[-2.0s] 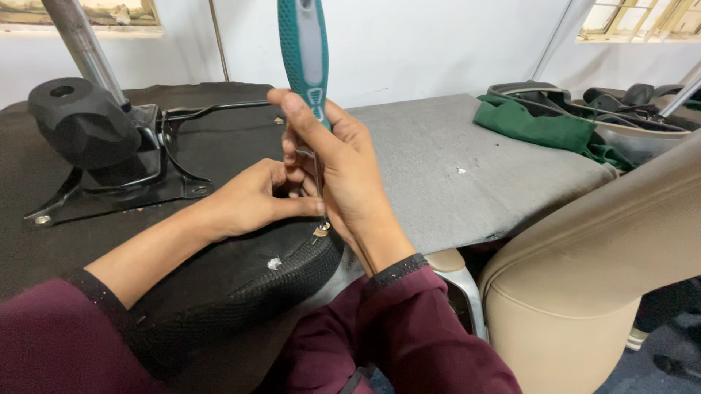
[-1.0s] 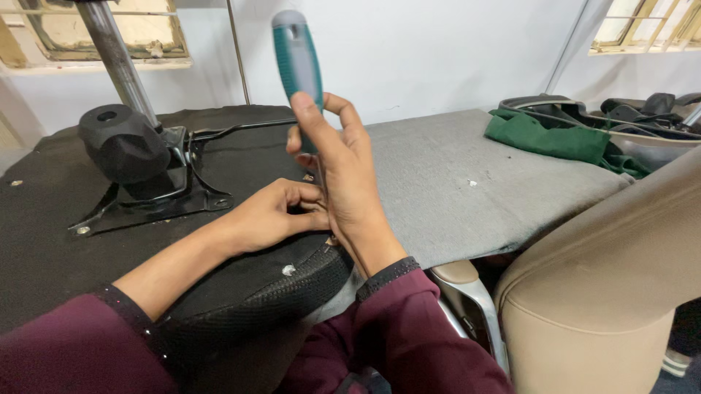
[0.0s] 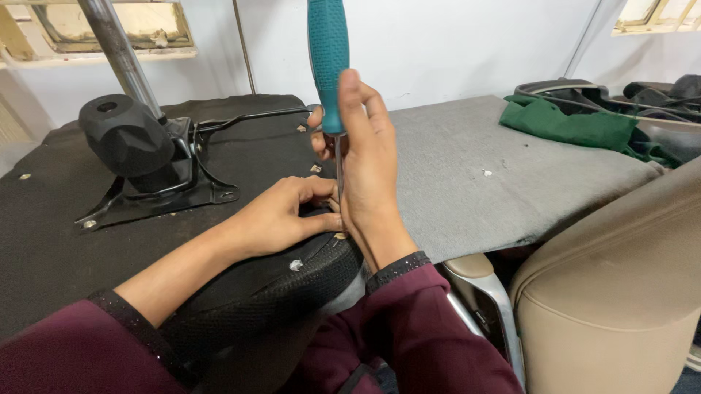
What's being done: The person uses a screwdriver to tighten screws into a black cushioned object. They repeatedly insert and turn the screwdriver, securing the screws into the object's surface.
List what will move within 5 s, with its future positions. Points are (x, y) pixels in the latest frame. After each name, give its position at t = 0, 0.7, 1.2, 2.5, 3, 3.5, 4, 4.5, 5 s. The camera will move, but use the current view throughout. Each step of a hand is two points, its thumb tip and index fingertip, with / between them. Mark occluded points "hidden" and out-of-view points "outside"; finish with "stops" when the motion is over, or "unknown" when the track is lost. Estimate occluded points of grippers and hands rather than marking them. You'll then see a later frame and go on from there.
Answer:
teal-handled screwdriver: (332, 98) (339, 98) (326, 99) (321, 94) (325, 81) (332, 91) (341, 95) (329, 94) (324, 99)
left hand: (344, 224)/(346, 221) (338, 209)/(351, 211) (339, 208)/(343, 210) (334, 210)/(336, 209) (339, 210)/(343, 208) (338, 213)/(342, 216) (338, 225)/(345, 216) (336, 218)/(345, 211) (339, 220)/(339, 215)
right hand: (351, 87)/(330, 97) (361, 85)/(330, 106) (338, 92)/(322, 102) (305, 102)/(320, 95) (322, 97)/(331, 94) (348, 91)/(333, 92) (368, 81)/(332, 94) (341, 76)/(311, 89) (352, 82)/(301, 102)

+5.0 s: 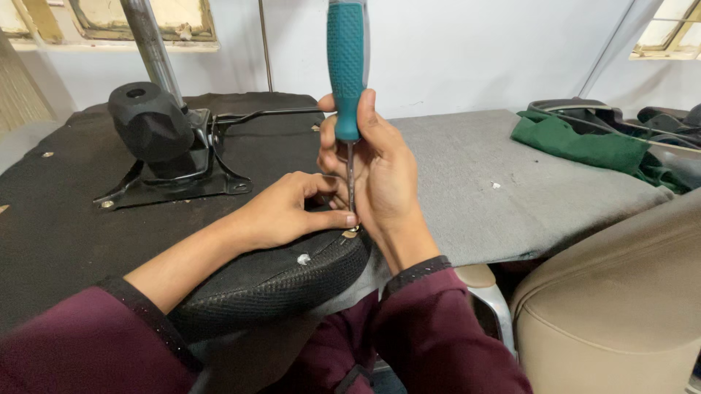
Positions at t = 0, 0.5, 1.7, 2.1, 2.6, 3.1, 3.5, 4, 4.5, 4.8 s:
teal-handled screwdriver: (347, 104) (356, 112) (363, 109) (363, 110) (374, 106) (392, 105) (377, 99) (365, 103) (374, 112) (370, 108)
left hand: (350, 223)/(350, 218) (353, 214)/(356, 218) (210, 324)/(230, 226) (194, 336)/(226, 239) (209, 336)/(238, 233) (362, 218)/(370, 189) (365, 224)/(355, 215) (361, 229)/(361, 218) (357, 226)/(359, 216) (364, 234)/(370, 218)
right hand: (377, 89)/(325, 106) (336, 128)/(362, 103) (352, 123)/(344, 131) (354, 126)/(342, 137) (370, 116)/(349, 125) (369, 121)/(361, 117) (374, 125)/(377, 113) (363, 130)/(360, 116) (388, 121)/(357, 108) (356, 126)/(376, 107)

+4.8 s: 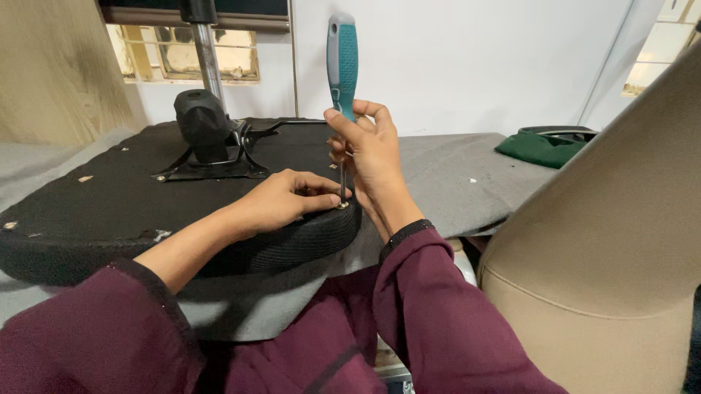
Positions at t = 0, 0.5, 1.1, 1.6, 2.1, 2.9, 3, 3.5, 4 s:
teal-handled screwdriver: (343, 101) (355, 85) (353, 93) (349, 93) (356, 96) (344, 97) (335, 97) (325, 100) (344, 89)
left hand: (339, 201)/(347, 194) (358, 215)/(356, 209) (365, 198)/(373, 185) (354, 198)/(362, 202) (347, 198)/(357, 194) (345, 184)/(357, 184) (344, 185)/(356, 181) (346, 179)/(355, 187) (345, 166)/(352, 161)
right hand: (330, 111)/(350, 103) (336, 99)/(331, 89) (334, 99)/(328, 98) (343, 111)/(355, 101) (375, 91)/(346, 91) (363, 102)/(340, 87) (351, 104)/(340, 83) (344, 93)/(319, 93) (343, 92)/(338, 81)

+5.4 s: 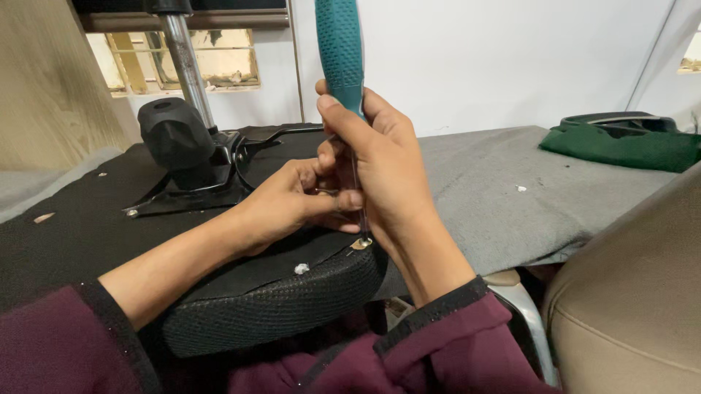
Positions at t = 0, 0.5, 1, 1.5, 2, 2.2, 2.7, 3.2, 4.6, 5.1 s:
teal-handled screwdriver: (347, 96) (354, 102) (353, 102) (341, 104) (351, 108) (355, 105) (348, 106) (344, 103) (358, 104) (379, 104)
left hand: (358, 195)/(365, 193) (355, 192)/(369, 198) (356, 193)/(369, 195) (358, 198)/(366, 204) (353, 200)/(364, 204) (362, 204)/(363, 209) (357, 202)/(376, 208) (359, 203)/(362, 207) stops
right hand: (323, 97)/(316, 90) (380, 107)/(347, 102) (381, 110)/(351, 117) (334, 117)/(338, 101) (365, 102)/(325, 121) (347, 114)/(362, 114) (380, 109)/(348, 111) (337, 104)/(328, 93) (352, 25)/(356, 5) (352, 21)/outside

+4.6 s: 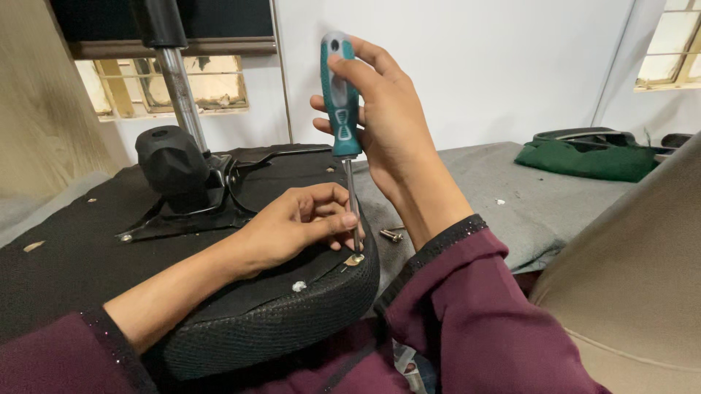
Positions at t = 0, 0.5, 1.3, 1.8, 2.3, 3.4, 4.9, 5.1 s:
teal-handled screwdriver: (344, 129) (363, 129) (355, 131) (345, 129) (344, 129) (354, 127) (337, 129) (345, 127)
left hand: (356, 218)/(353, 224) (356, 219)/(353, 224) (356, 224)/(362, 229) (358, 227)/(353, 227) (355, 223)/(361, 229) (359, 261)/(371, 251) stops
right hand: (337, 62)/(340, 43) (337, 58)/(355, 29) (330, 36)/(355, 12) (325, 49)/(334, 9) (329, 45)/(333, 23) (379, 22)/(353, 16) outside/(325, 19) outside/(326, 16)

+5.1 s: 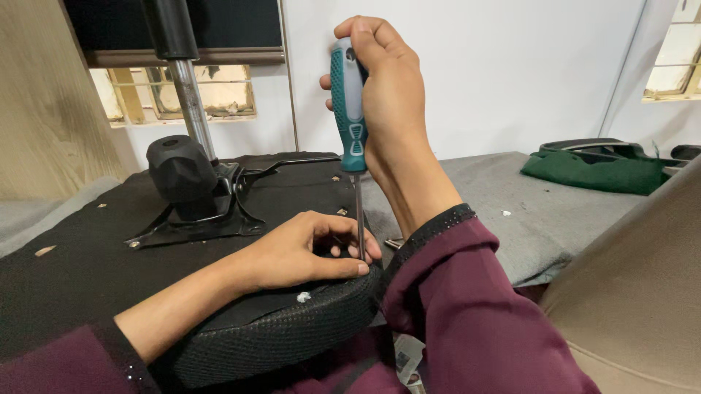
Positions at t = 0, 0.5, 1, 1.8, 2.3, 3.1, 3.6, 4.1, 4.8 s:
teal-handled screwdriver: (353, 140) (348, 139) (335, 142) (330, 147) (332, 149) (352, 144) (350, 142) (335, 147) (333, 151)
right hand: (360, 19)/(335, 34) (352, 18)/(328, 29) (341, 33)/(306, 32) (300, 37)/(288, 39) (302, 41)/(290, 42) (350, 21)/(331, 37) (360, 22)/(328, 29) (327, 35)/(303, 40) (287, 53)/(304, 40)

